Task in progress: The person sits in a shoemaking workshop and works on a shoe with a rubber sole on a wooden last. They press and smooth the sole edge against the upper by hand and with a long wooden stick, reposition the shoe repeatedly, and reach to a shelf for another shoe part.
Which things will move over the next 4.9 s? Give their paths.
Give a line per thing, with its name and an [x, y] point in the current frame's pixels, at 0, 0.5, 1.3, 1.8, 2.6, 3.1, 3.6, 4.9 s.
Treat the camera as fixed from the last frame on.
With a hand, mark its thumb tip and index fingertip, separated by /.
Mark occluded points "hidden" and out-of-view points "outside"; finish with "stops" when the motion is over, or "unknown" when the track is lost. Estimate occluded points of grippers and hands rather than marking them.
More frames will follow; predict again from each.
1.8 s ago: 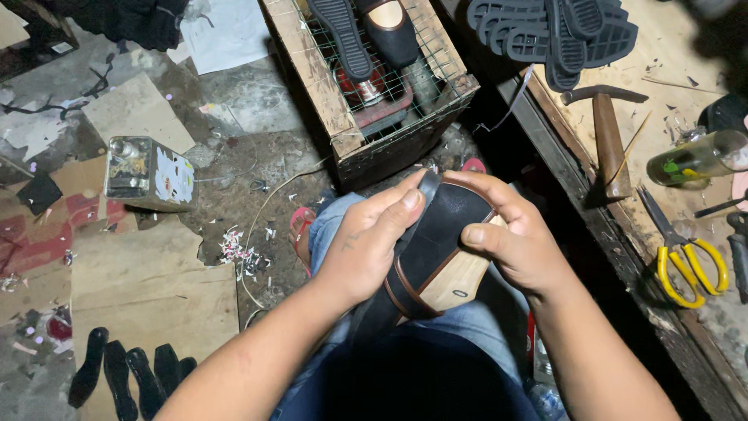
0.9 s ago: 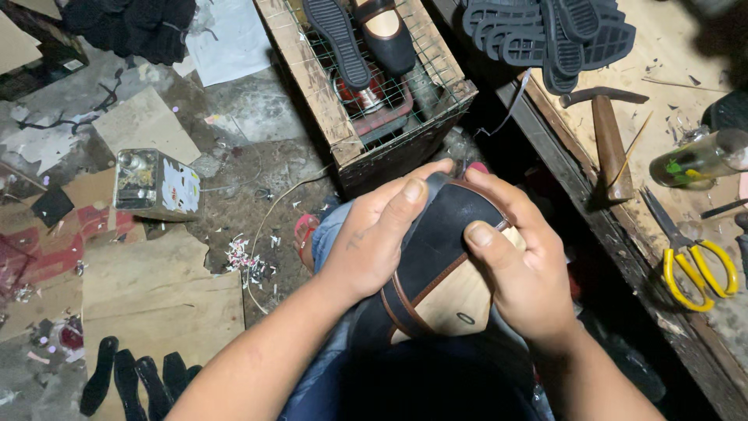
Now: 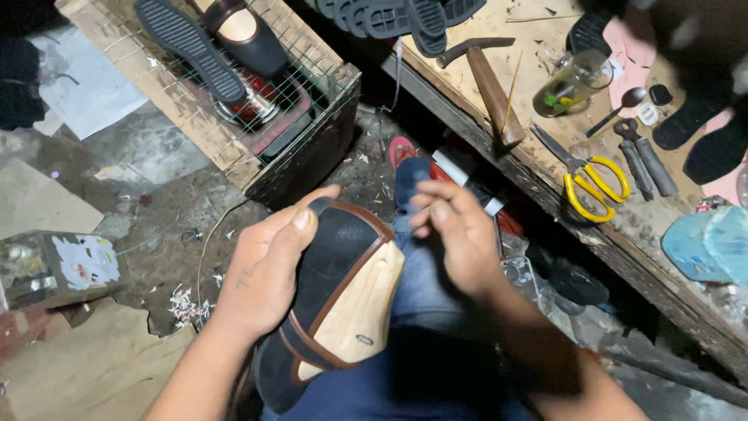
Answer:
black shoe with brown trim on wooden last: [331, 298] [374, 322] [383, 324] [394, 304] [407, 311] [414, 342] [384, 346] [387, 360]
long thin wooden stick: [512, 94] [519, 85] outside outside outside [731, 227] [499, 154] [560, 224]
left hand: [309, 215]/[336, 200] [379, 238]/[400, 222] [391, 254]/[411, 249] [381, 268]/[399, 252] [391, 271]/[406, 252] [433, 268]/[440, 253] [409, 264]/[416, 247] [408, 268]/[416, 252]
right hand: [438, 205]/[423, 185] [517, 96]/[532, 93] [734, 210]/[730, 207] [745, 249]/[747, 246] outside [712, 231]/[710, 233] [467, 185]/[459, 170] [460, 273]/[465, 251]

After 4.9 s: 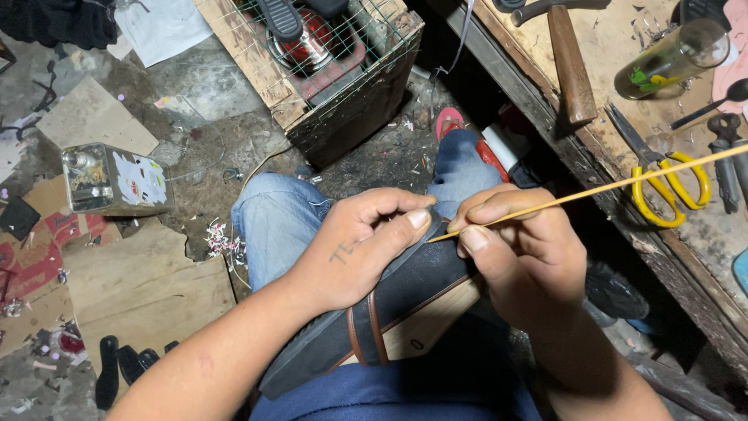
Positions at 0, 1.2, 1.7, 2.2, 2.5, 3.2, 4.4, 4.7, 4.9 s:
black shoe with brown trim on wooden last: [383, 306] [383, 307] [379, 302] [377, 297] [384, 301] [385, 257] [417, 292] [402, 296] [391, 296]
long thin wooden stick: [590, 192] [585, 214] [517, 262] [530, 317] [566, 261] outside outside [672, 216] [624, 193]
left hand: [421, 222]/[433, 211] [418, 225]/[430, 214] [413, 220]/[411, 196] [414, 216]/[408, 191] [414, 220]/[415, 197] [364, 211]/[375, 194] [426, 218]/[433, 209] [441, 219]/[448, 203] [430, 213]/[436, 198]
right hand: [473, 236]/[482, 213] [467, 240]/[476, 223] [460, 253]/[471, 238] [452, 268]/[455, 253] [524, 246]/[531, 241] outside outside [572, 240]/[591, 229] [498, 233]/[513, 209]

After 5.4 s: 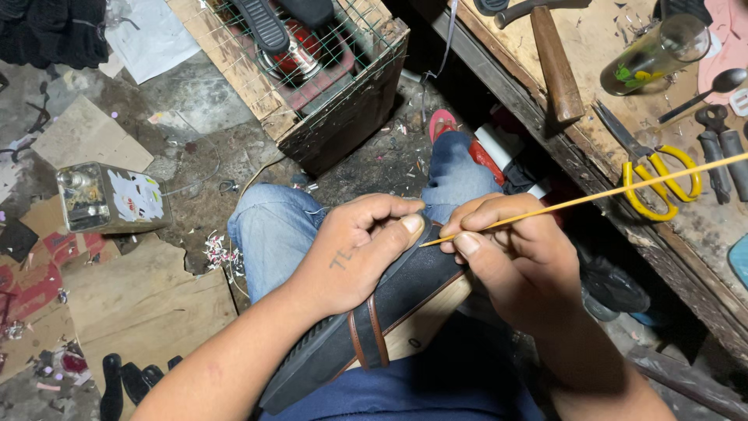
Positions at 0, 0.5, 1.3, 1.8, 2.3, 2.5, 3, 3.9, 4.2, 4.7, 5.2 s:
black shoe with brown trim on wooden last: [380, 310] [382, 310] [379, 309] [378, 307] [387, 281] [382, 265] [383, 261] [407, 317] [393, 322] stops
long thin wooden stick: [587, 199] [590, 203] [526, 316] [564, 266] outside outside outside outside [631, 201] [613, 211] [610, 219]
left hand: [414, 226]/[421, 211] [416, 228]/[421, 213] [409, 225]/[406, 205] [408, 225]/[406, 206] [369, 237]/[382, 222] [364, 223]/[376, 208] [363, 218]/[373, 206] [436, 245]/[442, 229] [433, 237]/[437, 219] [426, 234]/[433, 229] [427, 235]/[435, 227]
right hand: [466, 245]/[474, 223] [472, 237]/[483, 217] [449, 274]/[458, 261] [531, 264]/[536, 256] outside outside outside [683, 214]/[654, 214] [555, 227]/[538, 222] [492, 246]/[484, 240] [490, 243]/[481, 237]

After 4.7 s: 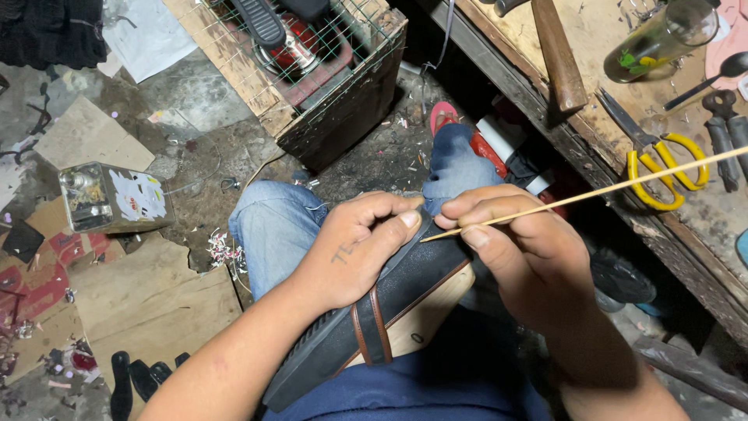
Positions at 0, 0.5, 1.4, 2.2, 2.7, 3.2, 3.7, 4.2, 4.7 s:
black shoe with brown trim on wooden last: [380, 306] [382, 304] [383, 304] [364, 238] [377, 235] [427, 281] [399, 320] [390, 325] [389, 326]
long thin wooden stick: [587, 195] [584, 202] [626, 237] outside outside outside [665, 192] [621, 192] [620, 193]
left hand: [412, 223]/[420, 217] [412, 223]/[422, 216] [410, 224]/[418, 209] [339, 204]/[350, 193] [355, 199]/[363, 191] [422, 225]/[429, 213] [435, 230]/[445, 219] [427, 228]/[438, 219] [427, 228]/[435, 226]
right hand: [473, 232]/[465, 226] [471, 229]/[462, 223] [542, 223]/[534, 224] outside outside outside [541, 235]/[557, 220] [484, 246]/[496, 224] [474, 251]/[484, 231]

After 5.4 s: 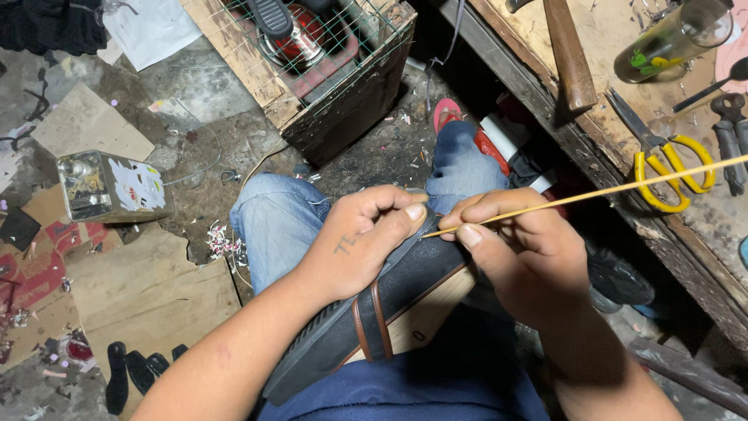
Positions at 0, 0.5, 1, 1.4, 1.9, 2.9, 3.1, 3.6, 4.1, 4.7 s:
black shoe with brown trim on wooden last: [381, 304] [382, 304] [380, 302] [380, 304] [382, 301] [385, 286] [386, 279] [382, 279] [382, 282] [378, 284]
long thin wooden stick: [588, 195] [592, 203] [587, 221] [586, 231] [587, 225] [593, 315] [536, 237] [523, 218] [517, 215] [480, 233]
left hand: [417, 215]/[425, 214] [417, 213]/[425, 217] [415, 211]/[424, 209] [415, 214]/[421, 210] [416, 217]/[419, 200] [412, 202]/[403, 174] [417, 195]/[404, 159] [420, 198]/[404, 165] [418, 197]/[404, 167] [410, 195]/[399, 168]
right hand: [468, 237]/[474, 217] [472, 231]/[479, 215] [474, 242]/[482, 228] [467, 245]/[473, 232] [484, 231]/[490, 219] [526, 256]/[518, 246] [484, 214]/[495, 165] [449, 200]/[446, 155] [445, 209]/[443, 160] [424, 233]/[434, 161]

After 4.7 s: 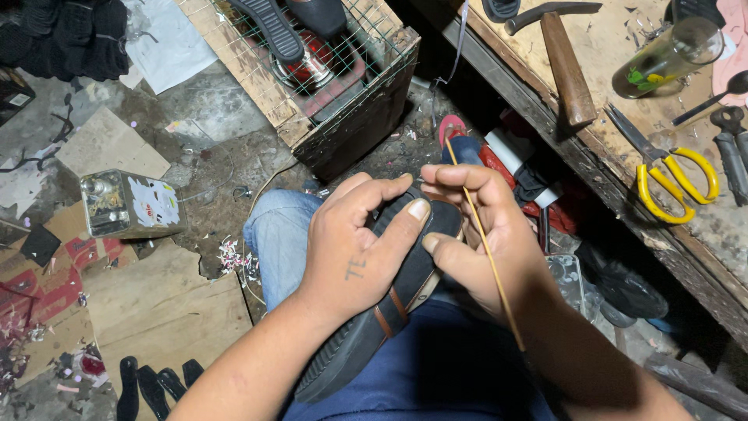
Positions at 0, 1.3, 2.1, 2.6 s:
black shoe with brown trim on wooden last: [389, 295] [391, 295] [399, 293] [423, 244]
long thin wooden stick: [485, 246] [576, 244] [591, 224] [615, 226]
left hand: [418, 211]/[407, 186] [416, 209]/[418, 189] [426, 216]/[427, 193] [401, 230]/[421, 186]
right hand: [432, 246]/[440, 178] [467, 247]/[481, 230] [490, 229]/[507, 213] [566, 210]/[561, 188]

